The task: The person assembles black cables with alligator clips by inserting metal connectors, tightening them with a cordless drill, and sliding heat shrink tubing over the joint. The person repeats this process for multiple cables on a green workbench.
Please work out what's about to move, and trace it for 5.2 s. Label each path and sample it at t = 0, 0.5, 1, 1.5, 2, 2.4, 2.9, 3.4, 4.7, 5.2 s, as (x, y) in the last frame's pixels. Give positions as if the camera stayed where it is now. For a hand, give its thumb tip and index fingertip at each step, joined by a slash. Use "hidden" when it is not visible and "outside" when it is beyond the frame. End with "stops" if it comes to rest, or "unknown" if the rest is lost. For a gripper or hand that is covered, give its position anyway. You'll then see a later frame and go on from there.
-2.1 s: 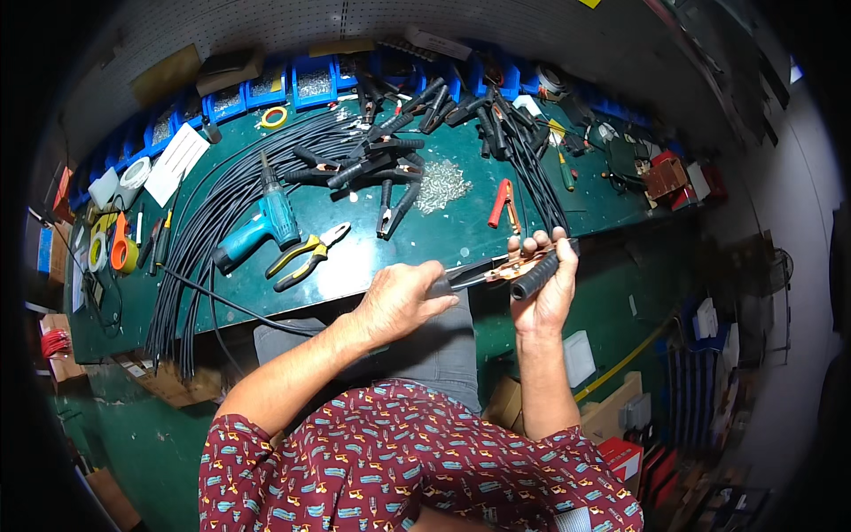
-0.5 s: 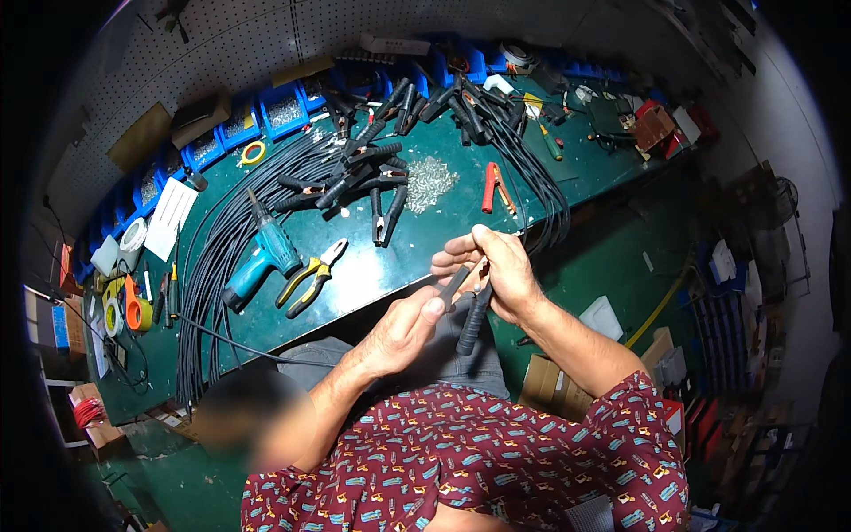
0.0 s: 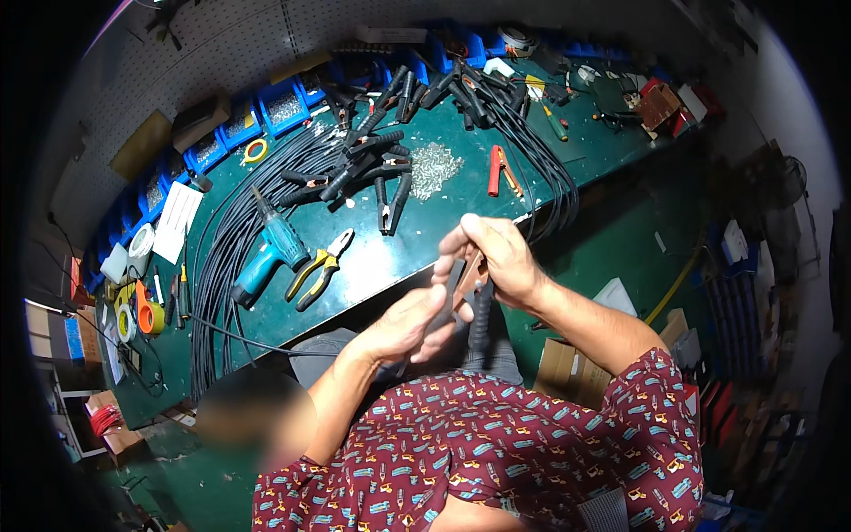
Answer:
black alligator clamp with attached cable: (472, 279) (468, 293) (461, 277) (488, 252) (600, 167) (698, 80) (502, 69) (479, 79) hidden hidden
black and copper alligator clamp: (391, 209) (391, 209) (391, 209) (391, 209) (391, 209) (391, 209) (391, 209) (391, 209) (380, 191) (386, 270)
black cable: hidden hidden hidden hidden hidden hidden hidden hidden (168, 277) (311, 351)
black ribbed handle sleeve: hidden hidden hidden hidden hidden hidden hidden hidden (396, 214) (404, 286)
black ribbed handle sleeve: (449, 293) (453, 282) (447, 261) (476, 250) (567, 182) hidden hidden hidden hidden hidden
left hand: (437, 279)/(468, 316) (451, 295)/(445, 279) (443, 277)/(447, 288) (444, 281)/(450, 282) (401, 336)/(378, 339) (408, 318)/(392, 325) (510, 315)/(512, 288) (234, 243)/(226, 233) (175, 242)/(171, 232) (345, 313)/(338, 309)
right hand: (471, 214)/(445, 248) (471, 233)/(443, 257) (487, 206)/(443, 237) (504, 203)/(464, 206) (581, 184)/(552, 177) (677, 104)/(675, 101) (517, 77)/(523, 67) (498, 147)/(494, 136) (387, 201)/(387, 200) (391, 262)/(387, 270)

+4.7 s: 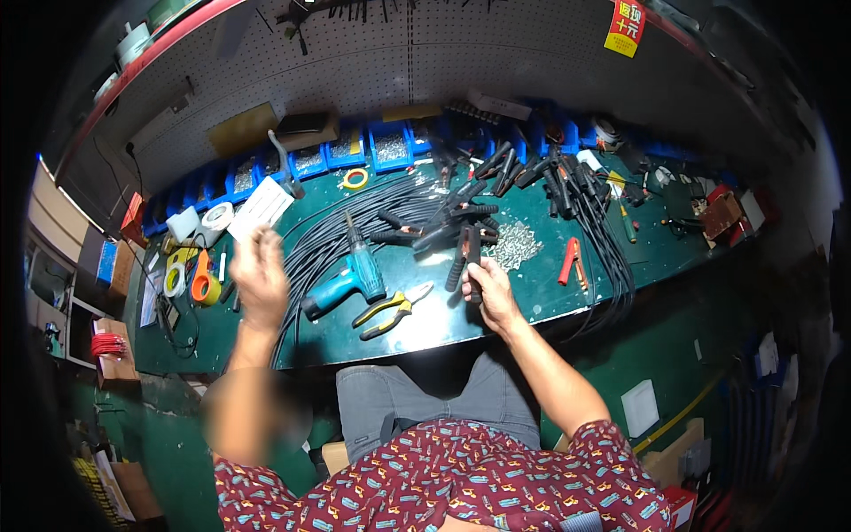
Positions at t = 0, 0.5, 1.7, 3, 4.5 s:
black and copper alligator clamp: (467, 255) (455, 328) (483, 300) (455, 287) (455, 287)
black cable: (253, 266) (359, 377) (371, 373) (397, 329) (396, 388)
black ribbed handle sleeve: (475, 279) (466, 346) (489, 322) (534, 292) (507, 309)
left hand: (273, 239)/(271, 229) (403, 353)/(397, 348) (473, 299)/(467, 301) (420, 246)/(419, 250) (491, 328)/(482, 324)
right hand: (471, 266)/(470, 265) (462, 322)/(454, 328) (487, 302)/(488, 307) (547, 279)/(528, 271) (516, 302)/(519, 297)

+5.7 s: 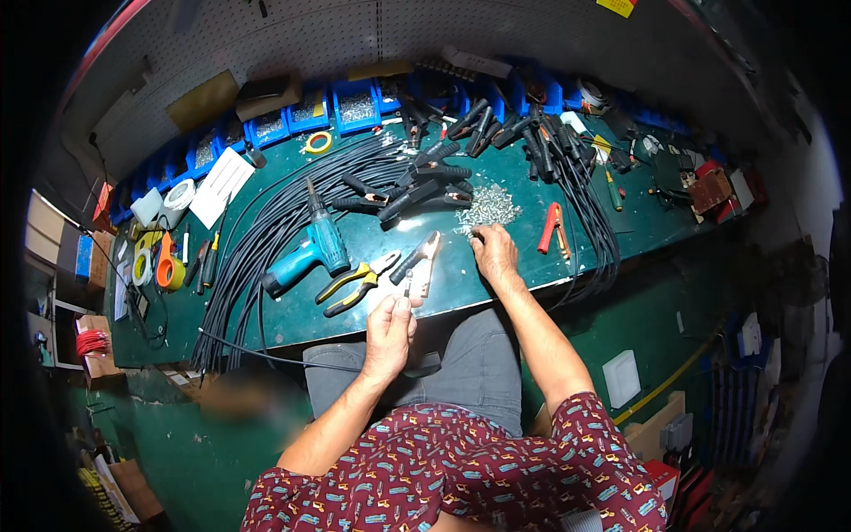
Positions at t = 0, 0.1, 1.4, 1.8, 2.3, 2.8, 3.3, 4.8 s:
black and copper alligator clamp: (423, 258) (423, 258) (426, 246) (426, 253) (405, 254) (412, 257) (427, 260) (435, 257)
black cable: (346, 368) (344, 370) (331, 368) (332, 369) (333, 369) (337, 367) (340, 372) (321, 373)
left hand: (405, 302)/(418, 309) (403, 300)/(416, 308) (419, 289)/(426, 277) (423, 286)/(435, 289) (408, 289)/(413, 294) (414, 290)/(422, 298) (425, 287)/(431, 304) (430, 293)/(440, 304)
right hand: (474, 243)/(477, 231) (473, 243)/(477, 233) (430, 251)/(442, 233) (432, 259)/(442, 240) (459, 252)/(458, 245) (476, 248)/(480, 248) (443, 278)/(439, 275) (444, 285)/(443, 276)

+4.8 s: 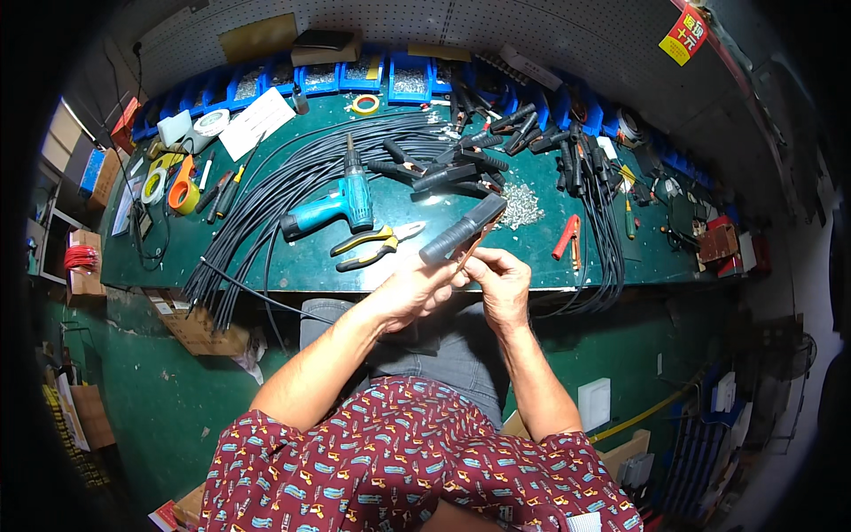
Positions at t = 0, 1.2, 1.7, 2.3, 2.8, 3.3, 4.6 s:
black cable: (326, 322) (330, 324) (340, 327) (347, 322) (352, 329) (359, 330) (361, 322)
left hand: (455, 265)/(462, 278) (468, 271)/(470, 291) (465, 273)/(466, 295) (449, 271)/(457, 294) (463, 279)/(467, 297) (464, 279)/(467, 292) (451, 268)/(452, 264)
right hand: (469, 261)/(468, 253) (486, 257)/(474, 262) (480, 265)/(470, 272) (478, 264)/(457, 264) (489, 261)/(470, 266) (480, 271)/(462, 269) (542, 210)/(541, 215)

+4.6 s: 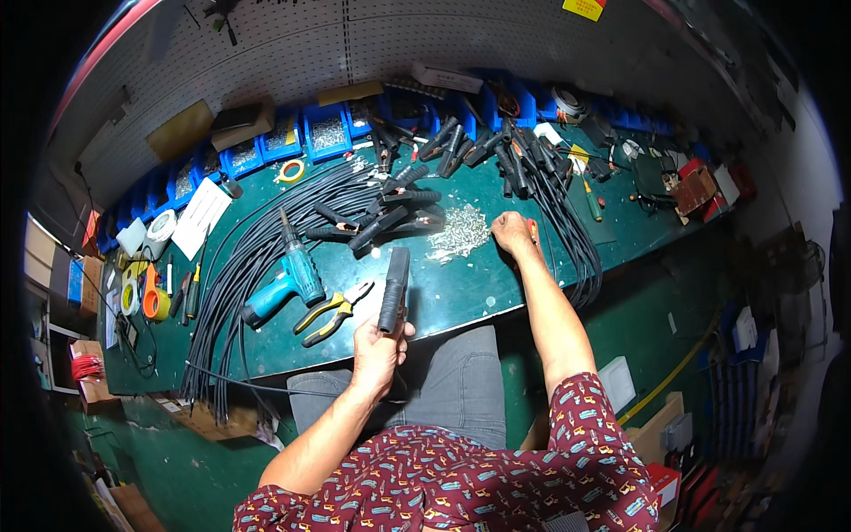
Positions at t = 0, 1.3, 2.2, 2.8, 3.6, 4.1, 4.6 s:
black and copper alligator clamp: (396, 289) (437, 287) (438, 276) (444, 279) (435, 294) (434, 298) (430, 303)
black cable: (332, 395) (330, 401) (322, 405) (357, 395) (348, 401) stops
teal cordless drill: (294, 278) (294, 278) (288, 279) (317, 371) (317, 364) (316, 368) (313, 371)
left hand: (403, 321)/(404, 315) (425, 333)/(414, 311) (281, 305)/(264, 273) (329, 395)/(348, 388) (324, 388)/(340, 394) (326, 394)/(339, 397) (326, 398)/(337, 399)
right hand: (494, 222)/(495, 226) (431, 309)/(420, 298) (436, 303)/(419, 301) (440, 308)/(417, 297) (438, 321)/(410, 319) (438, 324)/(410, 324) (436, 329)/(409, 331)

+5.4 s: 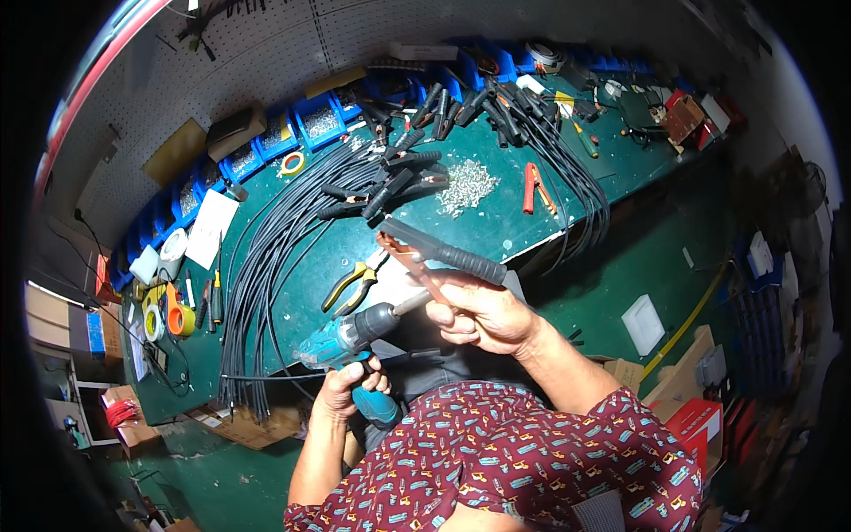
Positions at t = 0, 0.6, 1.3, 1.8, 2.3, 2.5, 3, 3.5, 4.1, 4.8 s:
black and copper alligator clamp: (425, 254) (412, 268) (427, 258) (426, 253) (462, 237) (467, 235) (469, 233) (464, 236) (475, 231) (485, 226)
black cable: (394, 358) (399, 354) (394, 356) (393, 355) (369, 366) (371, 363) (371, 360) (363, 361) stops
teal cordless drill: (346, 342) (359, 335) (354, 337) (354, 334) (337, 285) (337, 277) (313, 284) (309, 305) (258, 315) (258, 315)
left hand: (355, 367)/(375, 364) (344, 368)/(371, 355) (356, 368)/(366, 366) (348, 365)/(370, 357) (347, 316)/(336, 287) (344, 310)/(332, 284) (317, 314)/(305, 298) (281, 323)/(289, 294) (313, 233)/(306, 235) (329, 223)/(325, 225)
right hand: (448, 282)/(408, 274) (433, 296)/(405, 285) (446, 285)/(415, 274) (446, 280)/(412, 279) (461, 251)/(443, 249) (468, 252)/(448, 249) (472, 253)/(450, 249) (469, 258)/(446, 254) (479, 252)/(459, 246) (488, 253)/(465, 241)

